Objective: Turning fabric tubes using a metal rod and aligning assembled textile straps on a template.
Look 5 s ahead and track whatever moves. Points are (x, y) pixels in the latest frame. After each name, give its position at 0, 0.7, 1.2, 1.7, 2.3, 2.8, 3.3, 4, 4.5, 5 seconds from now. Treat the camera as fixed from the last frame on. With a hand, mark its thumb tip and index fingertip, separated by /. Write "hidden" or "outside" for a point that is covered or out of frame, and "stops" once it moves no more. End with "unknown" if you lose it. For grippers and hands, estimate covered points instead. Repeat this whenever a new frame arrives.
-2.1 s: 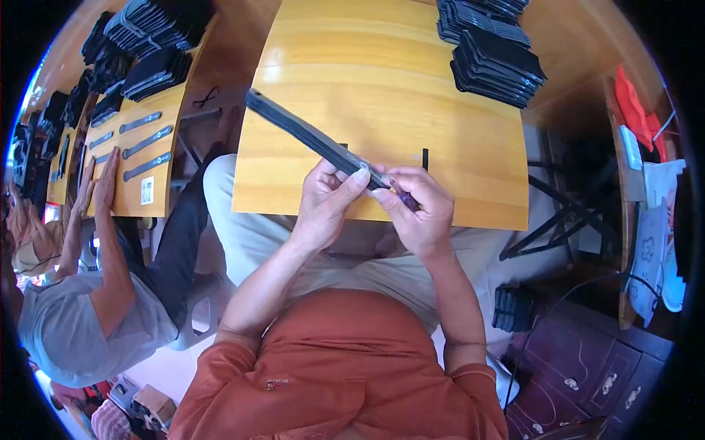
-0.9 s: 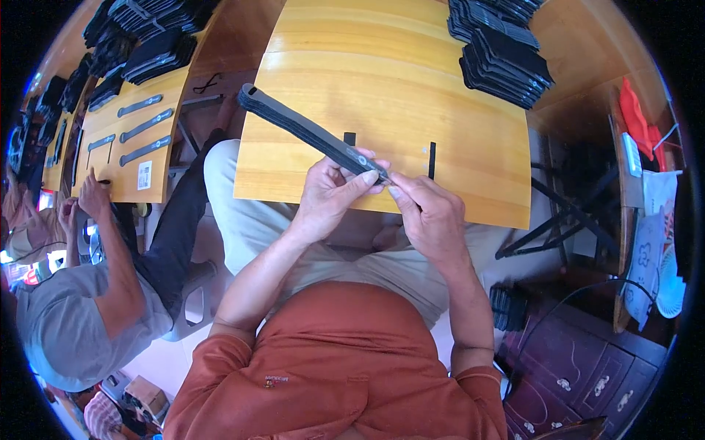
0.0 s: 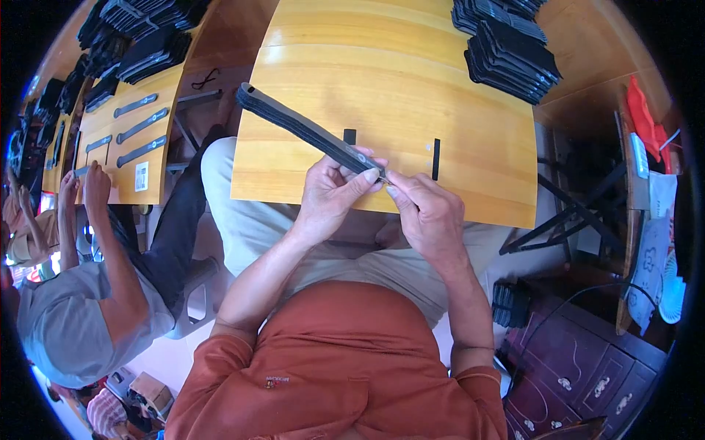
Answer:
stack of gray straps: (311, 133) (314, 130) (311, 134) (337, 147) (358, 158) (341, 143) (360, 158) (348, 169) (341, 170) (348, 195)
left hand: (369, 173)/(369, 151) (373, 176)/(372, 152) (376, 174)/(370, 152) (380, 179)/(379, 164) (379, 179)/(377, 160) (382, 189)/(382, 173) (377, 226)/(379, 202) (368, 243)/(376, 216) (370, 250)/(370, 228) (340, 271)/(343, 263)
right hand: (396, 190)/(395, 175) (397, 189)/(390, 173) (401, 188)/(391, 166) (398, 191)/(390, 166) (393, 180)/(388, 164) (396, 192)/(391, 175) (408, 224)/(393, 209) (382, 242)/(375, 226) (375, 242)/(373, 237) (417, 213)/(414, 209)

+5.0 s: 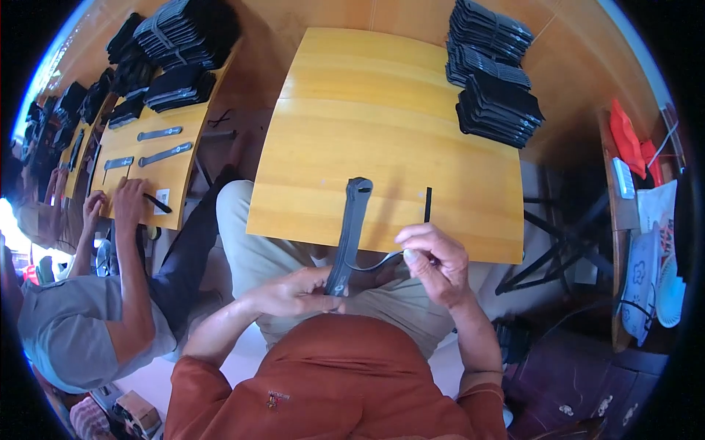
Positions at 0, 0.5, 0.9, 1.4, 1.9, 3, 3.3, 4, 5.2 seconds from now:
stack of gray straps: (349, 236) (313, 248) (288, 236) (284, 229) (274, 201) (276, 202) (279, 200) (280, 200) (272, 221)
thin metal rod tool: hidden hidden hidden hidden (344, 175) (346, 245) (345, 245) (347, 242) hidden
gray strap with logo: (378, 264) (471, 78) (375, 117) (335, 103) (326, 108) stops
left hand: (340, 303)/(343, 296) (289, 303)/(294, 299) (280, 272)/(305, 278) (302, 270)/(315, 259) (310, 242)/(314, 220) (328, 245)/(324, 214) (329, 244)/(325, 215) (335, 241)/(328, 213) (343, 238)/(332, 217)
right hand: (407, 251)/(404, 247) (525, 103)/(523, 101) (414, 144)/(407, 139) (345, 150)/(340, 144) (352, 183)/(347, 171) (356, 258)/(345, 240) (356, 255)/(347, 239) (360, 252)/(351, 238) (356, 244)/(353, 228)

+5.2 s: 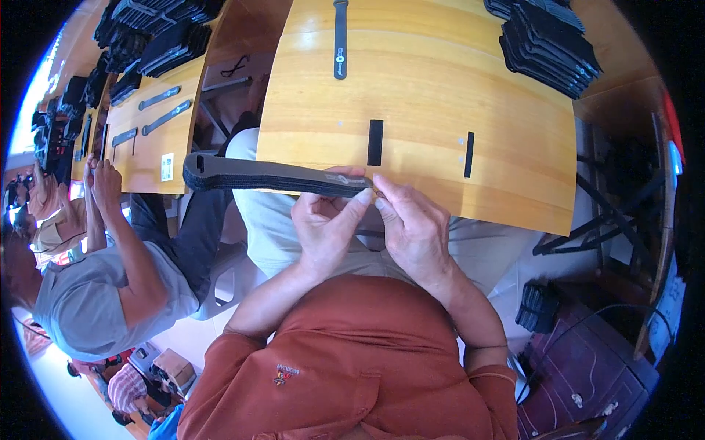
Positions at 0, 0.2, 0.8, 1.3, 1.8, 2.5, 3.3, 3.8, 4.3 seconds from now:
stack of gray straps: (278, 177) (285, 186) (284, 195) (345, 180) (321, 174) (350, 211) (309, 208) (304, 204) (301, 204)
gray strap with logo: (340, 38) (340, 38) (340, 38) (340, 38) (340, 38) (340, 38) (340, 38) (318, 30) (302, 34)
gray strap with logo: hidden hidden hidden hidden hidden (452, 95) (394, 25) stops
left hand: (365, 194)/(351, 167) (367, 198)/(357, 178) (370, 202)/(363, 181) (365, 242)/(377, 217) (358, 245)/(368, 222) (320, 270)/(326, 267) (310, 265)/(314, 259) (311, 256)/(314, 251) (310, 253)/(313, 248)
right hand: (381, 201)/(377, 183) (386, 207)/(378, 185) (389, 211)/(372, 188) (399, 242)/(380, 226) (370, 245)/(367, 234) (526, 28)/(515, 28) (385, 69)/(400, 66) (319, 63)/(324, 52) (375, 31)/(374, 24)

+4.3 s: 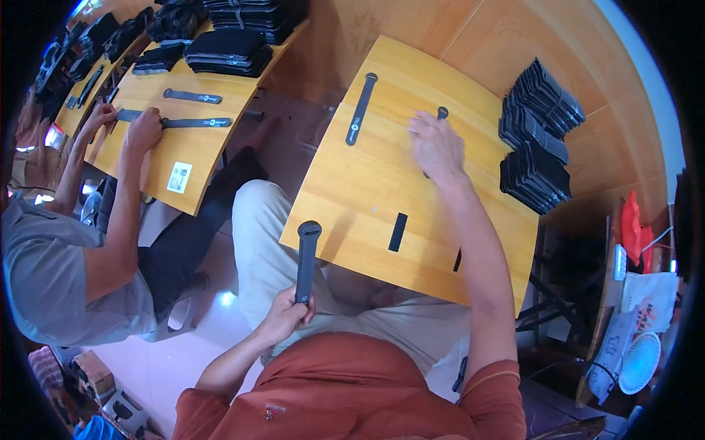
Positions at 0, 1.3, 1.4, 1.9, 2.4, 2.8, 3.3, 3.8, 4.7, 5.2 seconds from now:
stack of gray straps: (306, 263) (329, 248) (331, 249) (319, 223) (330, 232) (333, 235) (323, 247) (323, 268) (337, 246) (347, 240)
thin metal rod tool: hidden hidden hidden (397, 246) (391, 288) (393, 289) (390, 285) (390, 285) hidden hidden
gray strap with logo: (437, 132) (387, 117) stops
left hand: (305, 309)/(310, 306) (339, 299)/(348, 287) (346, 302)/(354, 287) (362, 274)/(361, 248) (374, 285)/(373, 252) (376, 285)/(375, 255) (376, 283)/(376, 258) (381, 285)/(383, 266) (379, 291)/(381, 268) (379, 304)/(383, 284)
right hand: (413, 132)/(413, 125) (383, 120)/(385, 115) (387, 122)/(389, 118) (404, 254)/(396, 239) (399, 303)/(395, 282) (401, 304)/(398, 283) (395, 302)/(393, 281) (391, 303)/(393, 279) (395, 299)/(399, 281) (403, 309)/(400, 291)

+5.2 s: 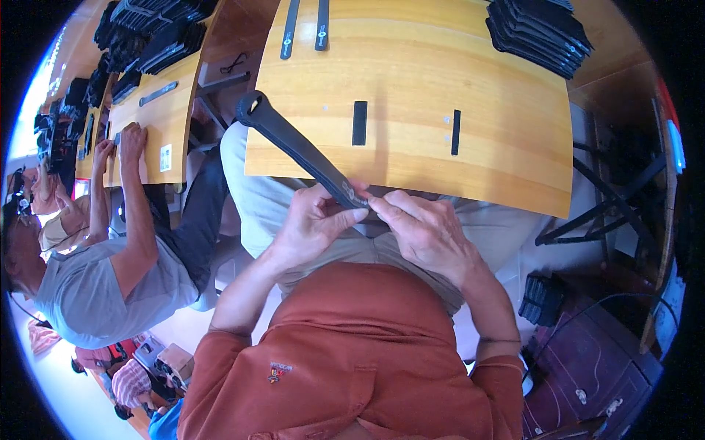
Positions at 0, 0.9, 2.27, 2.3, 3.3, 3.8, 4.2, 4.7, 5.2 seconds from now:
stack of gray straps: (302, 151) (339, 173) (356, 193) (351, 205) (282, 197) (286, 193) (282, 180) (261, 151) (258, 168)
thin metal rod tool: hidden hidden hidden hidden hidden hidden hidden (337, 184) (343, 205)
gray strap with logo: hidden hidden (372, 213) (422, 166) (365, 27) (353, 8) (347, 11) (347, 20) (347, 20)
left hand: (361, 215)/(363, 191) (360, 248)/(371, 219) (315, 261)/(325, 257) (306, 261)/(314, 257) (285, 243)/(311, 233) (300, 243)/(322, 223) (307, 230)/(328, 209) (310, 197)/(315, 164) (320, 201)/(317, 167)
right hand: (394, 218)/(377, 194) (373, 249)/(366, 236) (447, 180)/(444, 162) (489, 144)/(483, 125) (390, 69)/(389, 67) (349, 50)/(360, 46) (353, 55)/(362, 42) (353, 196)/(342, 181) (350, 218)/(346, 203)

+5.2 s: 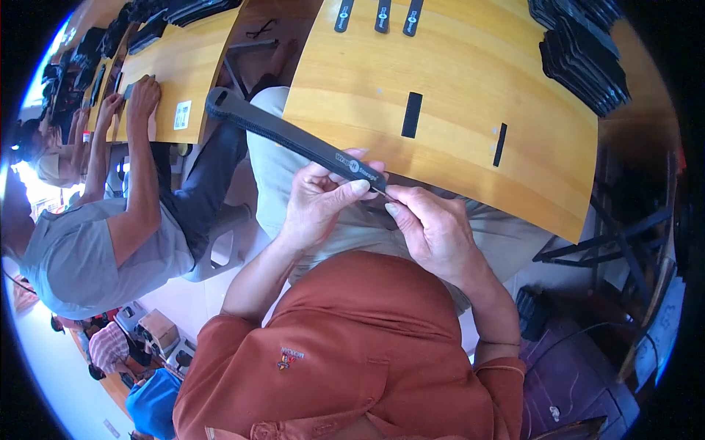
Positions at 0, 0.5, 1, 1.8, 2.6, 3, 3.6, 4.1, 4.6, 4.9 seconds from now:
stack of gray straps: (297, 140) (286, 168) (321, 225) (310, 149) (354, 172) (371, 196) (347, 191) (348, 171) (347, 161) (344, 150)
gray strap with logo: hidden hidden hidden hidden hidden (397, 244) (577, 44) (478, 20) (444, 2) (448, 4)
left hand: (361, 186)/(362, 150) (364, 187)/(356, 157) (365, 189)/(360, 167) (379, 198)/(381, 170) (374, 248)/(387, 218) (373, 265)/(382, 247) (316, 247)/(320, 246) (332, 226)/(342, 231) (332, 210)/(357, 206) (338, 208)/(361, 195)
right hand: (391, 209)/(392, 193) (398, 207)/(393, 184) (396, 205)/(391, 182) (411, 207)/(402, 187) (407, 253)/(393, 240) (414, 238)/(417, 235) (656, 110)/(652, 101) (481, 48)/(477, 43) (441, 43)/(441, 43) (439, 49)/(444, 41)

